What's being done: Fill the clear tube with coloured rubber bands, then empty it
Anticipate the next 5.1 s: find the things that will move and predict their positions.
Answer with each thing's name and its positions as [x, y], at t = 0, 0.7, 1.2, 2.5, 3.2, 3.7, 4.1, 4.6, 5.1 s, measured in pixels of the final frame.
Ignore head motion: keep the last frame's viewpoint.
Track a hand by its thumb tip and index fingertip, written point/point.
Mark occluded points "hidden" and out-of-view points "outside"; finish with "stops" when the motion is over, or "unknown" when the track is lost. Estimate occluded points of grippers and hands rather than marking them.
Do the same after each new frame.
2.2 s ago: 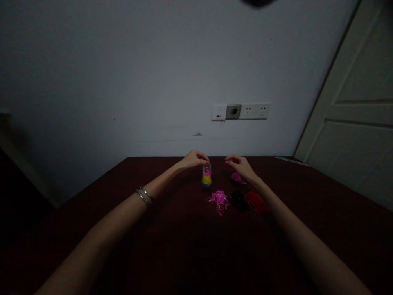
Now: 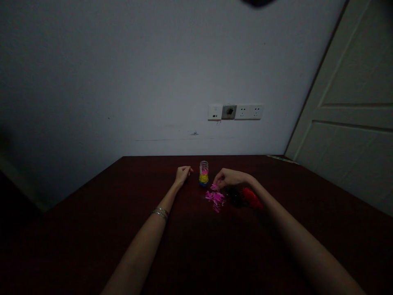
bunch of pink rubber bands: [214, 187] [208, 158] [204, 161] hidden hidden hidden hidden hidden hidden
left hand: [190, 167]/[193, 172] [189, 163]/[192, 171] [188, 163]/[192, 171] [188, 163]/[193, 171] [191, 164]/[191, 170] [193, 173]/[190, 177] [198, 196]/[200, 195] [208, 197]/[212, 197] [208, 193]/[209, 195]
right hand: [216, 190]/[214, 190] [210, 160]/[209, 160] [207, 161]/[206, 162] [207, 161]/[203, 161] [223, 173]/[222, 174] [227, 172]/[225, 173] [227, 174]/[225, 175] [227, 176]/[224, 176] [226, 178]/[223, 178]

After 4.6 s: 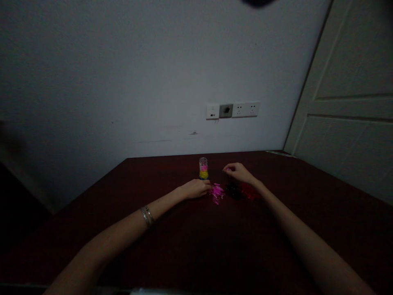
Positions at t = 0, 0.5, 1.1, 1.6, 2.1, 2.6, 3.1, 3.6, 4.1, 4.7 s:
clear tube of coloured rubber bands: [203, 170] [203, 170] [203, 170] [203, 170] [203, 170] [203, 170] [203, 170] [204, 170] [197, 163] [195, 164]
bunch of pink rubber bands: hidden [210, 188] [204, 154] [202, 156] [203, 158] hidden hidden hidden hidden hidden
left hand: [208, 192]/[212, 192] [208, 189]/[210, 190] [205, 156]/[206, 156] [202, 158]/[204, 157] [204, 157]/[204, 158] [202, 158]/[204, 158] [203, 159]/[202, 154] [207, 176]/[206, 171] [201, 165]/[199, 163] [198, 166]/[198, 165]
right hand: [227, 172]/[223, 172] [225, 174]/[223, 174] [225, 173]/[222, 174] [225, 173]/[222, 173] [225, 173]/[222, 174] [225, 173]/[222, 174] [225, 174]/[222, 175] [225, 174]/[221, 174] [210, 175]/[205, 173] [203, 171]/[201, 171]

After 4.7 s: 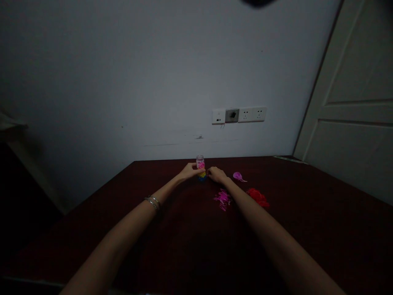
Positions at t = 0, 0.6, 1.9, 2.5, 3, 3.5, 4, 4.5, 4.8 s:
clear tube of coloured rubber bands: [201, 168] [212, 175] stops
single pink rubber band: [208, 173] [215, 160] hidden hidden hidden hidden hidden hidden hidden
bunch of pink rubber bands: hidden hidden hidden [222, 194] [219, 191] [217, 163] [212, 160] hidden hidden
left hand: [204, 170]/[204, 169] [216, 180]/[214, 177] [199, 176]/[200, 179] [193, 171]/[194, 175] [192, 172]/[194, 175] [193, 172]/[195, 175] [193, 172]/[195, 175] [190, 171]/[193, 174] [189, 170]/[192, 172]
right hand: [209, 176]/[207, 176] [216, 160]/[214, 160] [229, 182]/[225, 181] [226, 196]/[226, 196] [224, 192]/[219, 192] [219, 165]/[218, 165] [216, 161]/[212, 161] [217, 161]/[214, 161] [227, 173]/[224, 174]

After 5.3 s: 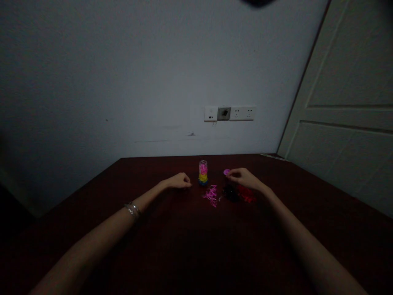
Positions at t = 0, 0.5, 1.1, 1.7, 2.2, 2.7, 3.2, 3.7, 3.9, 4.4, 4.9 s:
bunch of pink rubber bands: hidden hidden [211, 192] [202, 157] [203, 161] [204, 163] hidden hidden hidden hidden hidden
left hand: [192, 186]/[189, 189] [208, 200]/[213, 194] [209, 194]/[210, 195] [202, 159]/[204, 159] [203, 162]/[205, 162] [203, 162]/[205, 162] [203, 159]/[204, 160] [201, 162]/[204, 161] [201, 159]/[203, 156] [182, 177]/[184, 175] [181, 188]/[182, 188]
right hand: [230, 179]/[227, 179] [231, 183]/[229, 184] [230, 183]/[228, 184] [230, 183]/[228, 185] [230, 184]/[228, 185] [230, 184]/[229, 186] [230, 184]/[228, 185] [230, 184]/[228, 186] [231, 184]/[228, 186] [218, 190]/[215, 189] [216, 193]/[212, 191]

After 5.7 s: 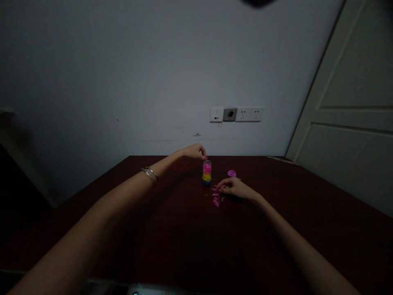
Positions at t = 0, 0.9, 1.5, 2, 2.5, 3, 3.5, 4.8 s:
bunch of pink rubber bands: hidden hidden [216, 191] [215, 192] [215, 190] [212, 160] [207, 161] hidden
left hand: [203, 159]/[205, 160] [191, 169]/[193, 171] [192, 170]/[195, 172] [192, 170]/[195, 171] [192, 169]/[194, 171] stops
right hand: [219, 191]/[217, 190] [221, 184]/[215, 183] [222, 188]/[214, 189] [219, 194]/[215, 193] [219, 189]/[215, 190] [214, 161]/[211, 162] [208, 161]/[205, 161] [221, 162]/[219, 164]

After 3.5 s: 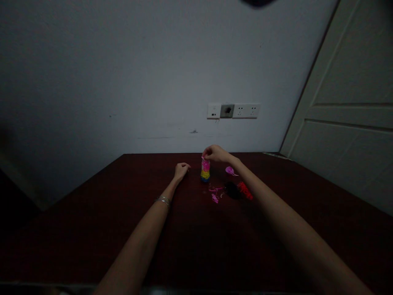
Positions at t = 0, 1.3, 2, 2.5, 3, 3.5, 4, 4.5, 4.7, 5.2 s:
bunch of pink rubber bands: [215, 198] [215, 198] [215, 198] [214, 193] [212, 191] [203, 159] [206, 156] [207, 158] hidden hidden
left hand: [188, 167]/[191, 168] [186, 166]/[190, 167] [210, 204]/[207, 194] [215, 196]/[214, 192] [211, 192]/[210, 193] [203, 162]/[202, 163] [206, 155]/[206, 155] [205, 158]/[206, 159] [201, 148]/[200, 148] [184, 164]/[183, 168]
right hand: [206, 158]/[203, 158] [218, 159]/[217, 161] [226, 198]/[222, 189] [221, 194]/[220, 191] [222, 191]/[218, 192] stops

